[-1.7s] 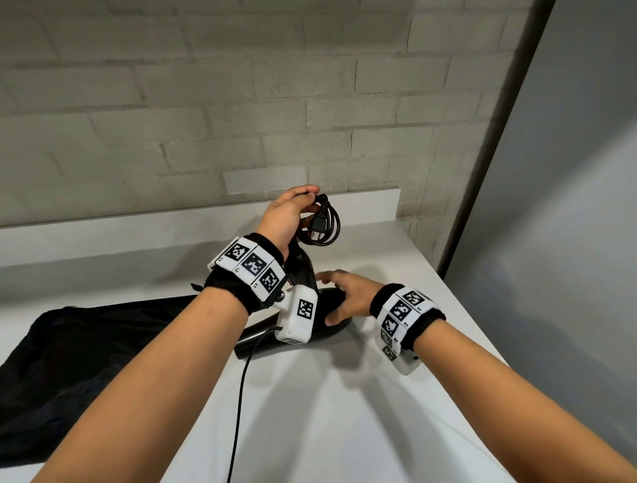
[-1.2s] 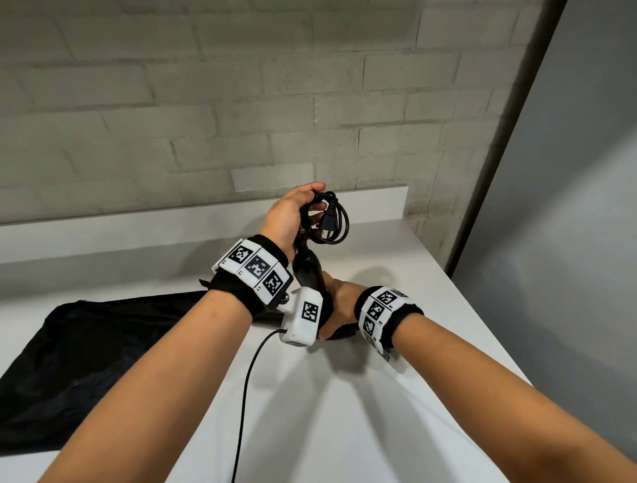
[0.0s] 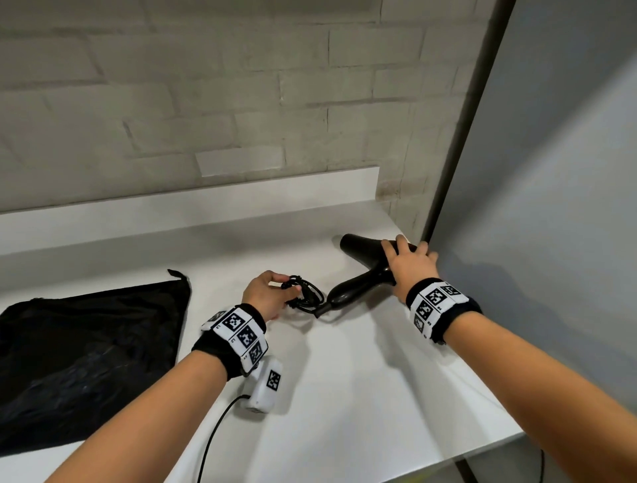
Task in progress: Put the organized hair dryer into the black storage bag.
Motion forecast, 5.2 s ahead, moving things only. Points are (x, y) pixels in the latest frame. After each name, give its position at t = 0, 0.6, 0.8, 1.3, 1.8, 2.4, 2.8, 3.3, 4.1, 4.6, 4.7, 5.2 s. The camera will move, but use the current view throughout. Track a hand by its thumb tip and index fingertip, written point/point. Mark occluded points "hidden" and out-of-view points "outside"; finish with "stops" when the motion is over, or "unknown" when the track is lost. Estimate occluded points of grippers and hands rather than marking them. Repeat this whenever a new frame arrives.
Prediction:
black hair dryer with coiled cord: (376, 265) (371, 272) (370, 268) (391, 264) stops
black fabric storage bag: (90, 354) (90, 354) (90, 354) (90, 354) (75, 366) (78, 369) (92, 360) (99, 319) (125, 271) (144, 297) (146, 297) (163, 303)
left hand: (299, 284)/(290, 280) (301, 301)/(301, 294) (302, 299)/(304, 292) (272, 301)/(267, 298) (94, 338)/(100, 315) (60, 324)/(74, 295) (72, 301)/(105, 291) (89, 252)/(91, 273) (110, 281)/(101, 261) (125, 295)/(141, 275) (137, 297)/(137, 279) (125, 319)/(151, 293)
right hand: (401, 286)/(386, 241) (400, 297)/(382, 249) (396, 293)/(380, 247) (337, 289)/(333, 248) (177, 302)/(173, 301) (170, 305)/(167, 286) (197, 268)/(203, 253) (166, 234)/(177, 244) (223, 268)/(204, 265) (219, 263)/(215, 267) (218, 266)/(211, 267) (257, 284)/(255, 276)

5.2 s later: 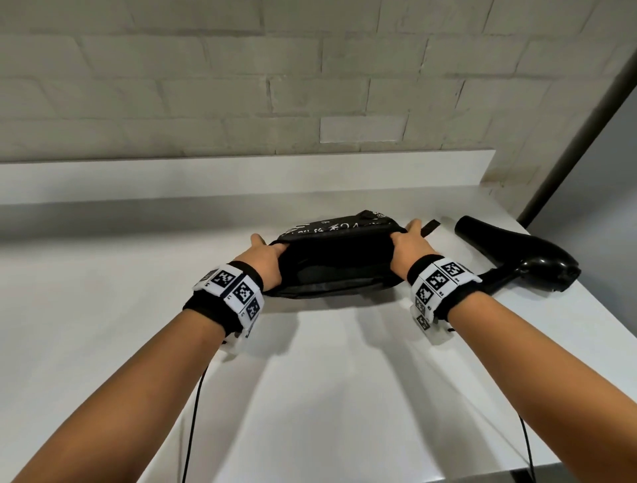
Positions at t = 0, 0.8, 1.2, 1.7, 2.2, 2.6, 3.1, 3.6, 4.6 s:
black hair dryer with coiled cord: (520, 255) (520, 255) (520, 255) (520, 255) (518, 253) (513, 249) (542, 221) (490, 146) (415, 200)
black fabric storage bag: (335, 257) (340, 258) (351, 255) (381, 254) (400, 243) (407, 244) (404, 242) (428, 267) (416, 248)
left hand: (273, 269)/(289, 249) (273, 279)/(302, 268) (295, 280)/(296, 240) (323, 262)/(324, 240) (345, 256)/(348, 247) (352, 256)/(355, 249) (349, 258)/(350, 241) (374, 267)/(378, 249) (366, 210)/(361, 211)
right hand: (400, 253)/(391, 245) (401, 250)/(383, 213) (405, 233)/(402, 215) (464, 261)/(483, 246) (442, 288)/(484, 268) (466, 293)/(487, 294) (481, 266)/(507, 261) (458, 228)/(472, 217) (470, 259)/(440, 242)

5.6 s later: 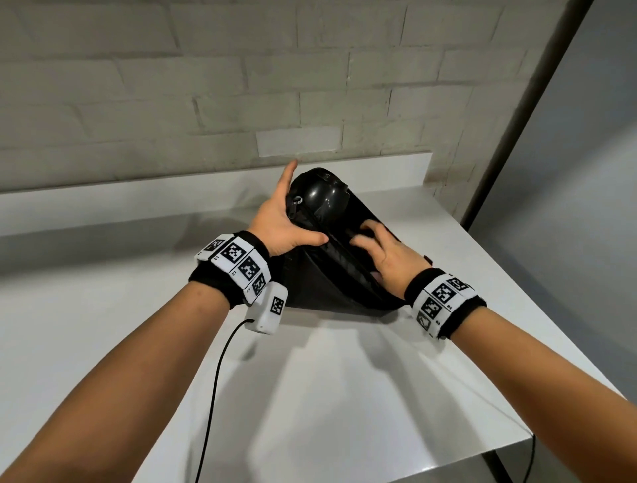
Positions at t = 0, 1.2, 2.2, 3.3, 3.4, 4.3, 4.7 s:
black hair dryer with coiled cord: (328, 209) (291, 212) (326, 213) hidden hidden hidden hidden
black fabric storage bag: (333, 277) (326, 264) (328, 266) (318, 270) (317, 272) (317, 267) (324, 259)
left hand: (326, 241)/(297, 159) (296, 252)/(283, 183) (289, 229)/(290, 207) (289, 209)/(287, 200) (296, 217)/(291, 205) (287, 210)/(299, 196) (255, 197)/(264, 184)
right hand: (368, 276)/(348, 238) (376, 197)/(375, 184) (311, 234)/(326, 190) (296, 210)/(305, 186) (286, 212)/(302, 188) (322, 201)/(321, 202) (418, 225)/(418, 228)

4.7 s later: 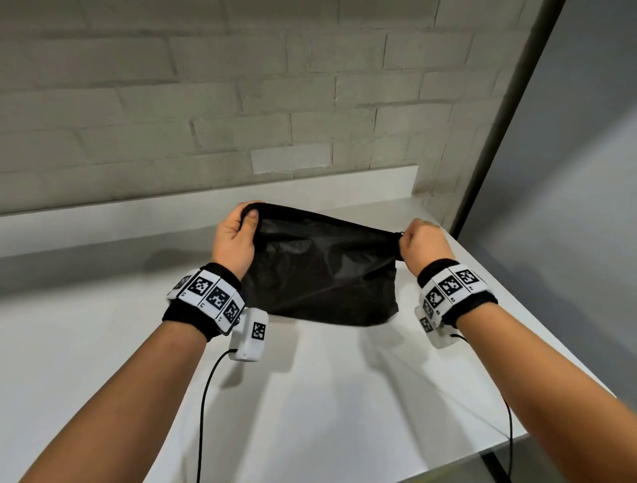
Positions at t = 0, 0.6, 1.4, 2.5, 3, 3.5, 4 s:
black fabric storage bag: (320, 269) (325, 274) (327, 273) (318, 227) (313, 220) (313, 231) (313, 234)
left hand: (253, 211)/(261, 200) (299, 265)/(283, 226) (289, 267)/(284, 244) (249, 214)/(248, 199) (252, 202)/(260, 189) (253, 221)/(261, 213) (254, 221)/(259, 214)
right hand: (408, 234)/(409, 237) (429, 221)/(426, 222) (396, 248)/(394, 238) (389, 200)/(379, 192) (377, 192)/(367, 185) (365, 199)/(356, 192) (361, 207)/(356, 194)

